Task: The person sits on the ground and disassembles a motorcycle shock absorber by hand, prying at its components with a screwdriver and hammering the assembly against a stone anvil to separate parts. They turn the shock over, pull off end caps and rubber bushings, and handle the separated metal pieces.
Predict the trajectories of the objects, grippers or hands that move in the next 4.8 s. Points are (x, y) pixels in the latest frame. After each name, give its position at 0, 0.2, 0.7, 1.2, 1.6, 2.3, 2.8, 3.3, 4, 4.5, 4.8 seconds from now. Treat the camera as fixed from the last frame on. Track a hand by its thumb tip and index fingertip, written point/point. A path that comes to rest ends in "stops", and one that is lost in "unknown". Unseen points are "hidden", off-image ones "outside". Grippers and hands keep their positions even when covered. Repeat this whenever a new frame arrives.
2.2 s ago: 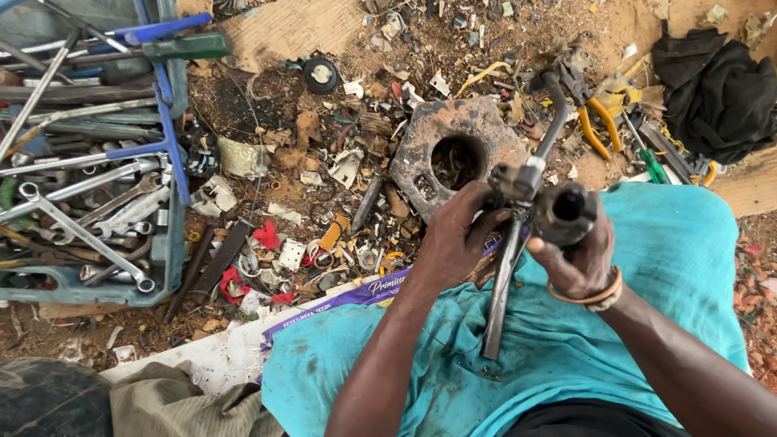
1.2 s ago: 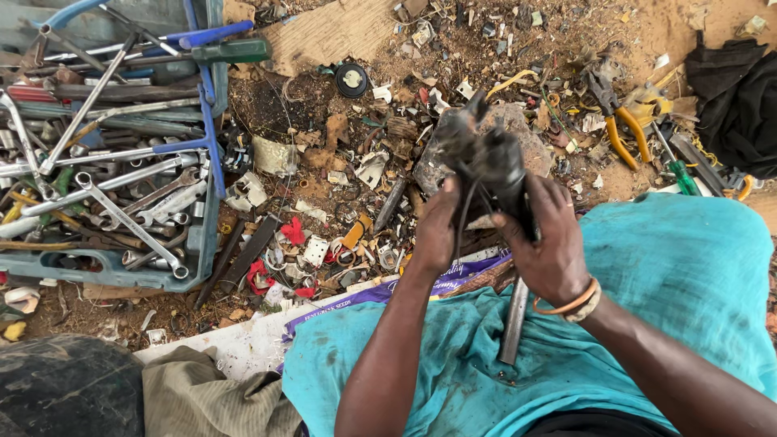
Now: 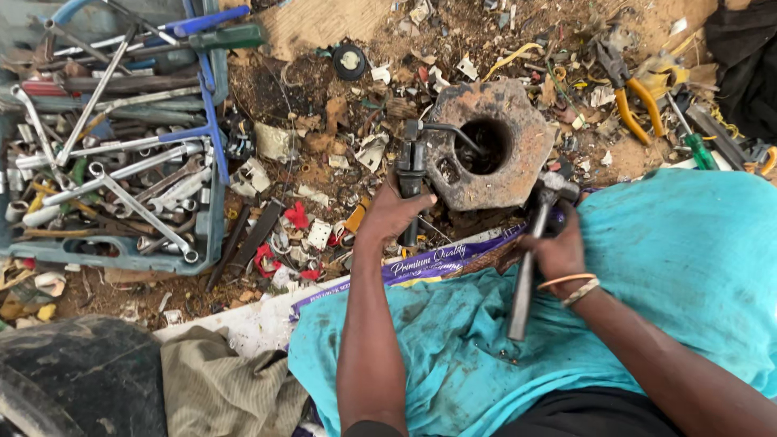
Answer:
black handlebar grip with silver lever: (410, 176) (407, 170) (387, 181) (406, 173) (394, 180) (360, 159) (379, 132) (411, 178) (439, 201) (407, 194) (385, 187)
bent black metal mirror stalk: (452, 130) (451, 131) (436, 133) (446, 135) (437, 132) (396, 126) (408, 128) (417, 120) (436, 133) (426, 129) (414, 131)
steel hammer: (534, 243) (556, 236) (623, 274) (515, 187) (479, 195) (462, 179) (469, 169) (529, 129) (616, 88) (654, 64) (503, 147)
thin metal cable wire: hidden hidden hidden hidden hidden (342, 194) (334, 161) (381, 220) (393, 252) (381, 238) (369, 228)
left hand: (435, 200)/(417, 176) (422, 201)/(411, 197) (416, 204)/(406, 202) (418, 185)/(418, 199) (392, 175)/(404, 186) (388, 216)/(342, 153) (400, 167)/(369, 108) (415, 161)/(400, 159) (443, 181)/(431, 177) (423, 171)/(402, 173) (406, 160)/(390, 163)
right hand: (523, 238)/(561, 199) (545, 220)/(544, 224) (587, 276)/(621, 208) (526, 208)/(564, 137) (510, 218)/(527, 157) (471, 195)/(483, 150) (480, 192)/(491, 147) (532, 173)/(548, 154) (590, 178)/(609, 135) (597, 170)/(614, 138) (516, 190)/(537, 165)

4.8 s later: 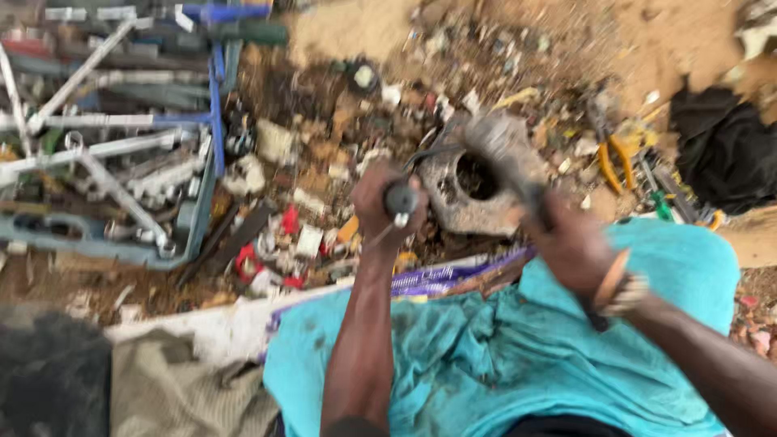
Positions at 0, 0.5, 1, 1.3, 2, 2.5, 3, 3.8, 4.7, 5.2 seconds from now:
black handlebar grip with silver lever: (401, 199) (354, 181) (328, 165) (342, 173) (358, 194) (359, 195) (360, 181) (355, 179) (345, 184) (387, 230)
bent black metal mirror stalk: (437, 149) (421, 147) (423, 155) (429, 158) (455, 210) (452, 215) (431, 155) (426, 155) (423, 156) (483, 197)
steel hammer: (516, 176) (534, 157) (534, 177) (597, 138) (558, 140) (558, 140) (563, 139) (558, 160) (559, 153) (529, 128)
thin metal cable wire: (379, 238) (341, 224) hidden hidden hidden hidden hidden hidden hidden hidden
left hand: (425, 176)/(409, 176) (376, 163)/(374, 163) (346, 151)/(339, 153) (334, 146)/(325, 143) (344, 164)/(343, 166) (355, 160)/(351, 158) (331, 152)/(335, 155) (323, 155)/(328, 160) (319, 157)/(324, 157) (422, 217)/(410, 224)
right hand: (519, 219)/(539, 197) (527, 195)/(541, 197) (523, 200)/(543, 205) (538, 182)/(552, 184) (468, 217)/(489, 221) (469, 224)/(486, 221) (542, 163)/(560, 156) (538, 203)/(539, 209) (560, 162)/(547, 191) (535, 131)/(519, 141)

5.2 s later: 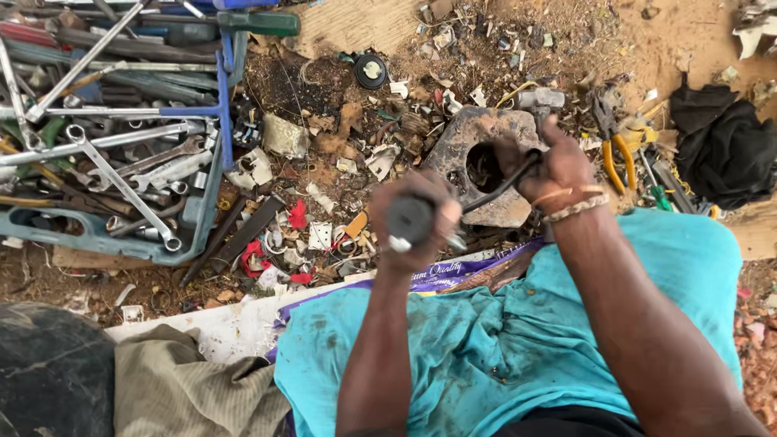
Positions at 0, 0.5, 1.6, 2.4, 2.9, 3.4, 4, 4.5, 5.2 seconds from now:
black handlebar grip with silver lever: (413, 218) (385, 205) (383, 176) (380, 177) (390, 182) (489, 241) (486, 244) (488, 235) (419, 187)
bent black metal mirror stalk: (500, 188) (489, 191) (465, 138) (459, 136) (444, 130) (450, 140) (461, 141) (450, 135) (462, 145)
steel hammer: (543, 121) (543, 121) (564, 143) (673, 135) (555, 141) (604, 165) (523, 175) (513, 178) (541, 146)
thin metal cable wire: hidden hidden (425, 218) (433, 213) (427, 201) (435, 280) (443, 275) (422, 250) (395, 218)
left hand: (450, 205)/(435, 213) (418, 195)/(409, 195) (345, 154)/(364, 157) (343, 152)/(357, 157) (341, 157)/(356, 159) (506, 236)/(499, 224) (502, 233)/(485, 226) (506, 234)/(486, 219) (443, 176)/(433, 177)
right hand: (546, 125)/(530, 135) (524, 121)/(542, 133) (570, 159)/(558, 163) (621, 195)/(635, 181) (549, 211)/(558, 199) (588, 236)/(594, 238) (539, 231)/(555, 210) (553, 218)/(576, 201) (568, 213)/(592, 191)

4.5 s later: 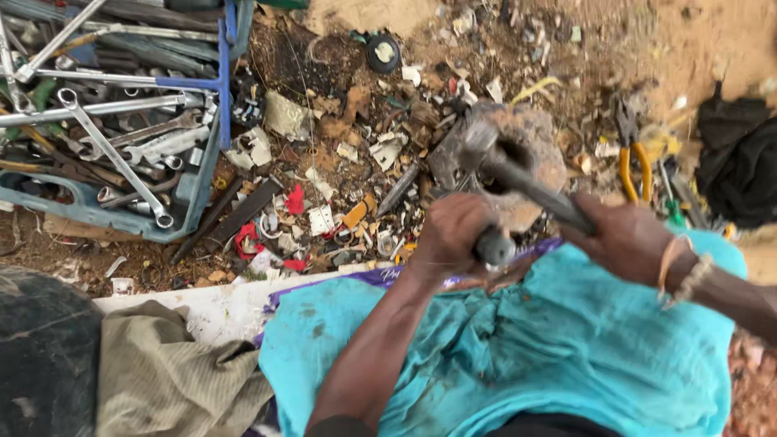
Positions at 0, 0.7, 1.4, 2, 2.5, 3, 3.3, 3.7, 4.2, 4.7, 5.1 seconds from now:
black handlebar grip with silver lever: (489, 243) (421, 185) (418, 150) (407, 152) (421, 157) (443, 198) (358, 165) (393, 177) (420, 177) (440, 193) (394, 254)
bent black metal mirror stalk: (459, 134) (471, 145) (463, 116) (479, 147) (508, 196) (489, 211) (473, 223) (499, 234) (534, 218) (477, 287) (502, 245)
steel hammer: (522, 182) (556, 153) (529, 182) (592, 156) (573, 143) stops
thin metal cable wire: (418, 253) (393, 216) (433, 228) (460, 235) hidden hidden hidden hidden hidden (452, 237) (358, 273)
left hand: (508, 243)/(488, 226) (448, 176)/(437, 176) (436, 141)/(433, 144) (409, 129)/(405, 141) (433, 154)/(430, 143) (437, 143)/(434, 149) (363, 146)/(359, 142) (395, 160)/(398, 157) (423, 151)/(426, 147) (431, 146)/(428, 148) (412, 226)/(407, 211)
right hand: (560, 230)/(586, 213) (577, 228)/(604, 206) (563, 229)/(591, 222) (587, 206)/(601, 222) (522, 98)/(520, 110) (443, 257)/(450, 254) (514, 278)/(499, 240) (515, 255)/(530, 244) (542, 159)/(543, 167) (467, 382)/(496, 356) (507, 255)/(529, 274)

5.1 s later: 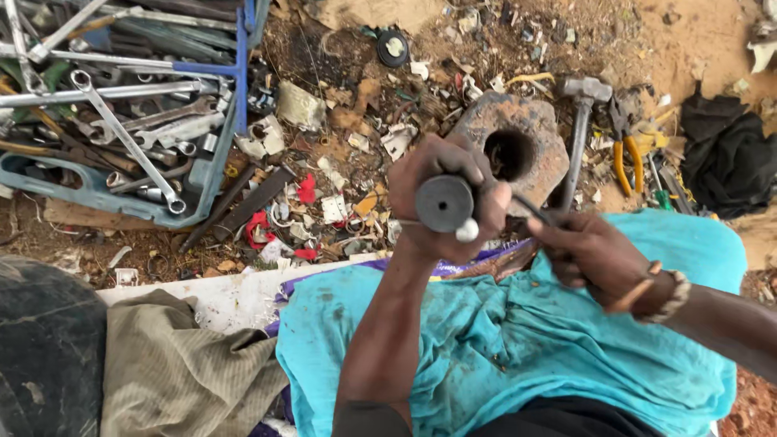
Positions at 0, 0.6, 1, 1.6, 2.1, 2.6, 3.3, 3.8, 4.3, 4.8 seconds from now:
black handlebar grip with silver lever: (446, 204) (440, 155) (470, 175) (428, 160) (428, 158) (426, 167) (401, 159) (409, 167) (414, 165) (404, 164)
bent black metal mirror stalk: (532, 209) (577, 186) (511, 261) (524, 229) (555, 165) (554, 163) (523, 157) (515, 207) (494, 158) (501, 157)
thin metal cable wire: (410, 223) (459, 210) (479, 205) hidden hidden hidden hidden hidden hidden (438, 267)
left hand: (467, 173)/(457, 164) (447, 138)/(436, 132) (470, 134)/(464, 133) (438, 132)/(436, 136) (423, 133)/(417, 140) (371, 132)/(383, 147) (357, 134)/(361, 136) (366, 123)/(368, 129) (374, 122)/(376, 127) (361, 120)/(363, 126)
right hand: (526, 228)/(546, 248) (637, 98)/(592, 132) (546, 381)/(536, 336) (550, 255)/(550, 239) (562, 170)/(557, 137) (652, 188)/(640, 152) (588, 170)/(588, 151) (521, 193)/(509, 164) (511, 161)/(490, 133) (492, 166)/(497, 156)

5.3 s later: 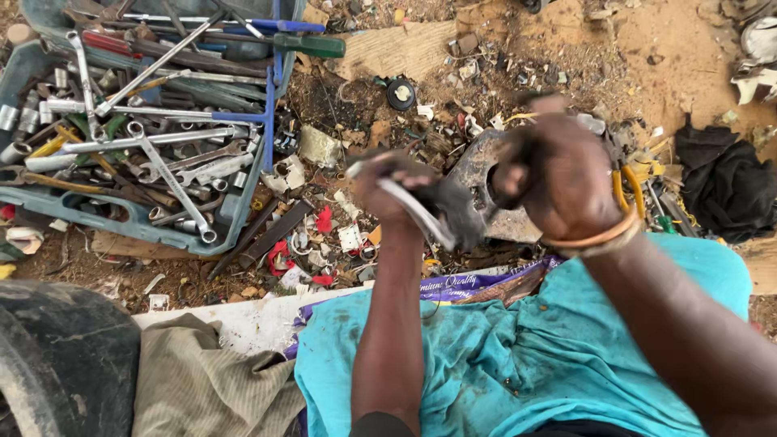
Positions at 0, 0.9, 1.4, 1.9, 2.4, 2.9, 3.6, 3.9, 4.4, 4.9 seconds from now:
black handlebar grip with silver lever: (419, 197) (365, 203) (349, 193) (453, 205) (517, 171) (567, 148) (584, 129) (525, 148) (454, 170) (418, 159)
bent black metal mirror stalk: (516, 158) (505, 230) hidden hidden hidden hidden hidden hidden hidden hidden
thin metal cable wire: hidden hidden (439, 245) (454, 279) (459, 234) (386, 160) (340, 101) stops
left hand: (395, 156)/(391, 156) (316, 168)/(324, 171) (315, 166)/(321, 172) (391, 169)/(429, 156) (451, 174)/(466, 174) (418, 155)/(400, 147) (526, 184)/(521, 161) (413, 150)/(384, 112) (441, 171)/(452, 165) (402, 150)/(422, 143)
right hand: (504, 146)/(497, 151) (505, 258)/(483, 228) (391, 234)/(361, 184) (513, 250)/(512, 206) (548, 195)/(539, 179) (595, 176)/(564, 169) (581, 161)/(574, 132) (726, 44)/(744, 1) (498, 208)/(496, 172) (614, 175)/(635, 156)

